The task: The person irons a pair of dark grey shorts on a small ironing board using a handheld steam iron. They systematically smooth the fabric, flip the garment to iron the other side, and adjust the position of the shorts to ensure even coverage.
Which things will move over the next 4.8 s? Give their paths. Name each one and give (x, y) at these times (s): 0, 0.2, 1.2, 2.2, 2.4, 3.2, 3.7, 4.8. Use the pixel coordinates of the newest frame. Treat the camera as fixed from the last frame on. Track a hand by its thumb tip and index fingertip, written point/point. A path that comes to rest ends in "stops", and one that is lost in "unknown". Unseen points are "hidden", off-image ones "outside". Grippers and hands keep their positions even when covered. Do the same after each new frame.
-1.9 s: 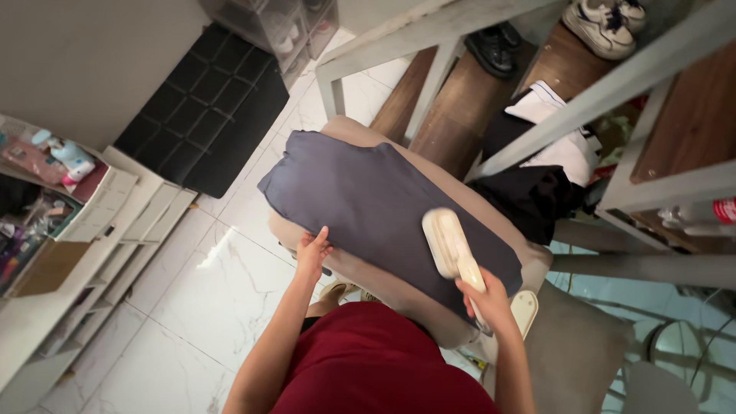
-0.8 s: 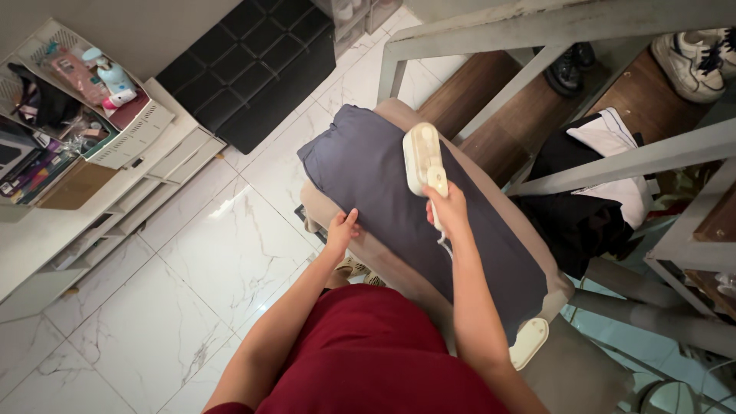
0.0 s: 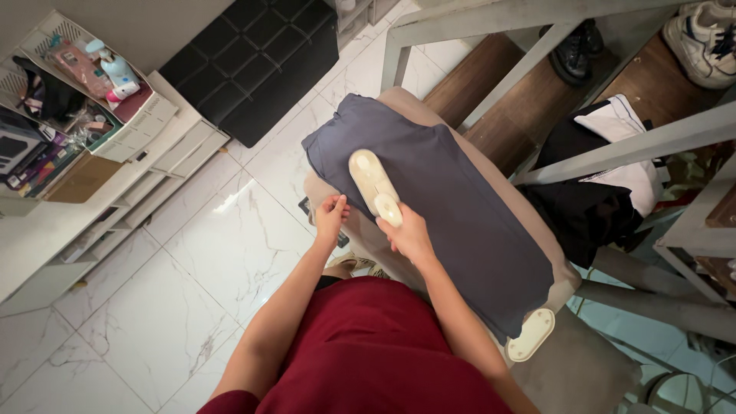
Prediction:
cream handheld steam iron: (374, 186) (399, 219) (451, 267) (533, 334) (520, 313) (560, 354) (551, 333) (544, 331)
left hand: (341, 197)/(345, 200) (333, 192)/(342, 198) (317, 170)/(309, 168) (436, 293)/(468, 289) (437, 296)/(469, 295) (457, 311)/(455, 301) (458, 313)/(455, 303) (460, 315)/(452, 308)
right hand: (380, 222)/(385, 215) (405, 255)/(411, 244) (441, 302)/(447, 305) (506, 361)/(507, 364) (498, 342)/(498, 341) (528, 371)/(523, 374) (533, 353)/(527, 354) (525, 356)/(522, 358)

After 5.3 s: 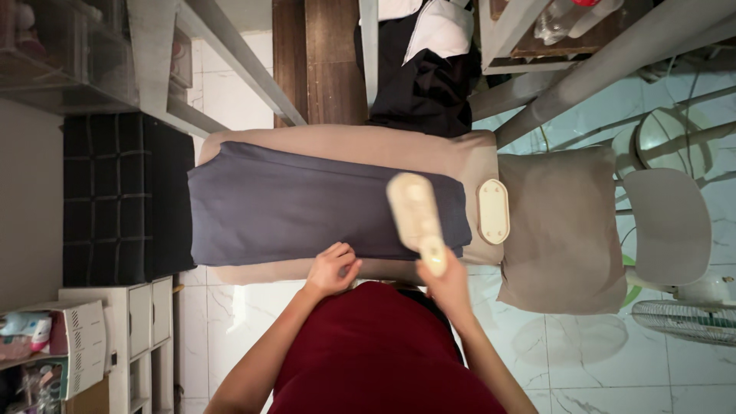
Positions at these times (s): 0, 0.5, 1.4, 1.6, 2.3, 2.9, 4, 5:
cream handheld steam iron: (416, 217) (455, 217) (363, 210) (399, 217) (428, 237) (453, 230) (443, 240) (338, 248)
left hand: (358, 261)/(348, 266) (317, 250)/(314, 238) (323, 253)/(316, 225) (334, 265)/(330, 232) (358, 266)/(367, 255) (382, 270)/(383, 259) (319, 248)/(330, 256) (270, 248)/(284, 256)
right hand: (419, 262)/(424, 254) (448, 251)/(452, 252) (362, 246)/(372, 241) (390, 251)/(399, 249) (417, 274)/(423, 271) (454, 270)/(456, 268) (448, 278)/(451, 269) (341, 287)/(349, 274)

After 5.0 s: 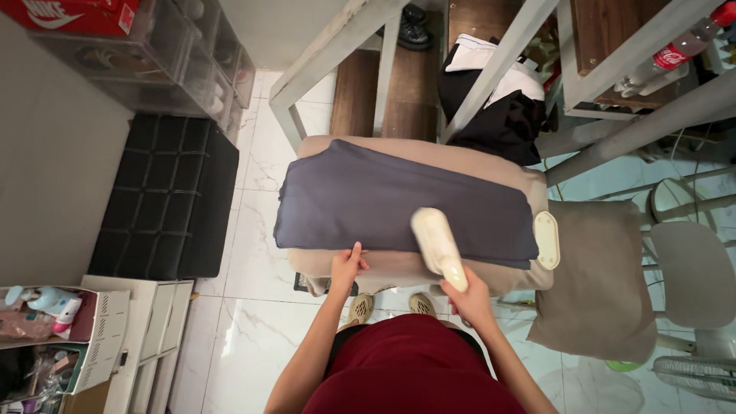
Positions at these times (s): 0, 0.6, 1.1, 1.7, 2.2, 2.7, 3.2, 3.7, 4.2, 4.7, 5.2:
cream handheld steam iron: (438, 245) (458, 236) (539, 248) (567, 239) (536, 230) (554, 230) (445, 220) (396, 233) (361, 232) (330, 220) (407, 181)
left hand: (358, 244)/(366, 254) (354, 243)/(362, 251) (398, 247)/(413, 256) (435, 249)/(435, 260) (434, 253)/(432, 261) (439, 253)/(435, 260) (420, 261)/(426, 263) (363, 242)/(376, 250) (308, 254)/(316, 256) (303, 256)/(313, 255) (356, 246)/(360, 241)
right hand: (442, 282)/(445, 272) (464, 272)/(472, 269) (543, 282)/(543, 285) (577, 271)/(574, 272) (546, 264)/(546, 266) (559, 261)/(557, 260) (458, 250)/(462, 243) (417, 258)/(421, 251) (385, 256)/(388, 248) (350, 248)/(354, 238) (402, 207)/(411, 208)

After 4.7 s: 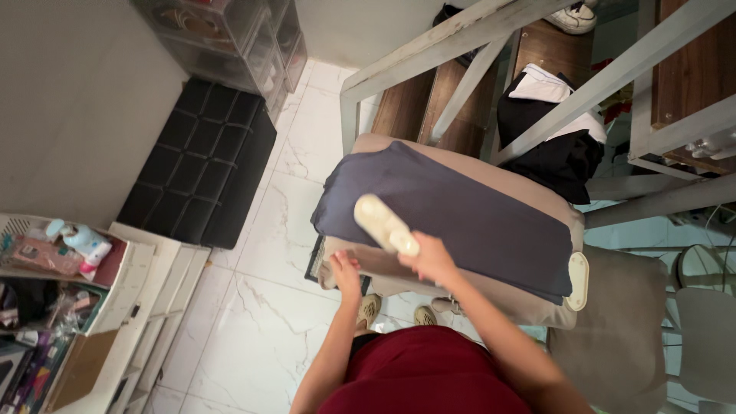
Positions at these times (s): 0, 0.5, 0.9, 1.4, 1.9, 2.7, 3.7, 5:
cream handheld steam iron: (384, 224) (468, 204) (572, 258) (602, 274) (572, 251) (409, 196) (379, 215) (404, 199)
left hand: (339, 252)/(347, 253) (405, 256)/(408, 252) (484, 281)/(487, 264) (504, 302)/(514, 275) (503, 302)/(511, 271) (377, 256)/(380, 256) (356, 246)/(362, 255) (364, 257)/(365, 265)
right hand: (399, 256)/(403, 247) (459, 228)/(465, 231) (560, 283)/(559, 284) (595, 295)/(592, 297) (567, 280)/(568, 281) (414, 224)/(421, 220) (387, 243)/(396, 240) (410, 228)/(414, 224)

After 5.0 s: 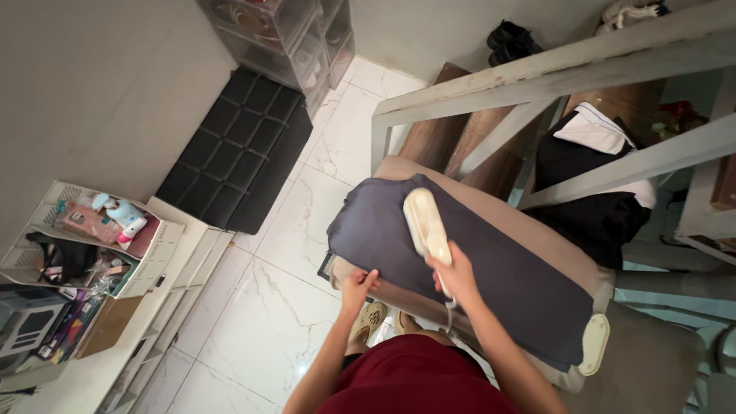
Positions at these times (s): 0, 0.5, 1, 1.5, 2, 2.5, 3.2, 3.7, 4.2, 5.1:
cream handheld steam iron: (427, 227) (389, 192) (373, 232) (453, 264) (505, 239) (518, 277) (558, 313) (584, 346) (606, 329) (636, 351)
left hand: (375, 272)/(375, 280) (362, 281)/(360, 286) (335, 275)/(355, 285) (381, 261)/(385, 268) (430, 303)/(443, 277) (432, 297)/(444, 271) (448, 301)/(455, 272) (551, 341)/(557, 311) (552, 343)/(560, 315) (546, 350)/(574, 327)
right hand: (427, 257)/(432, 253) (389, 218)/(394, 214) (379, 259)/(386, 251) (453, 297)/(460, 294) (493, 258)/(496, 265) (505, 300)/(507, 308) (548, 341)/(549, 345) (581, 377)/(573, 376) (607, 361)/(598, 358) (616, 382)/(615, 380)

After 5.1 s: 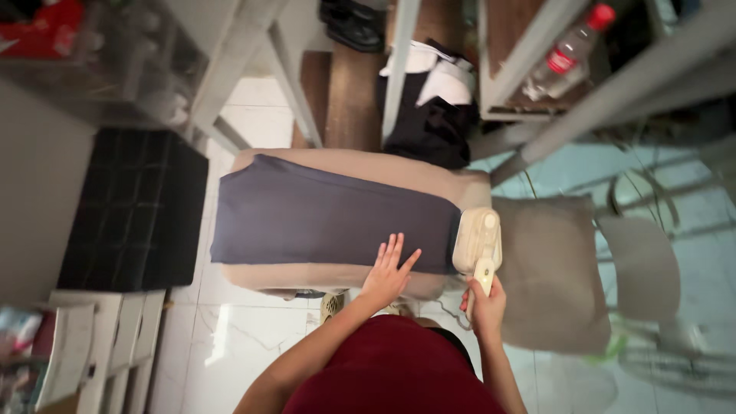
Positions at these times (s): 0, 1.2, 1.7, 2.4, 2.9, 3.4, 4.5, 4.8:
cream handheld steam iron: (478, 245) (573, 308) (586, 300) (370, 219) (325, 234) (300, 213) (248, 222) (274, 237)
dark grey shorts: (331, 220) (367, 221) (365, 222) (331, 219) stops
left hand: (410, 277)/(418, 248) (528, 249)/(532, 237) (523, 252)/(519, 224) (309, 266)/(311, 272) (287, 264)/(293, 269) (281, 266)/(286, 270) (273, 281)/(285, 284) (237, 334)/(250, 325)
right hand: (470, 279)/(472, 278) (557, 337)/(558, 338) (564, 335)/(568, 335) (376, 251)/(381, 249) (338, 262)/(342, 255) (313, 244)/(316, 237) (261, 250)/(270, 245) (284, 262)/(291, 254)

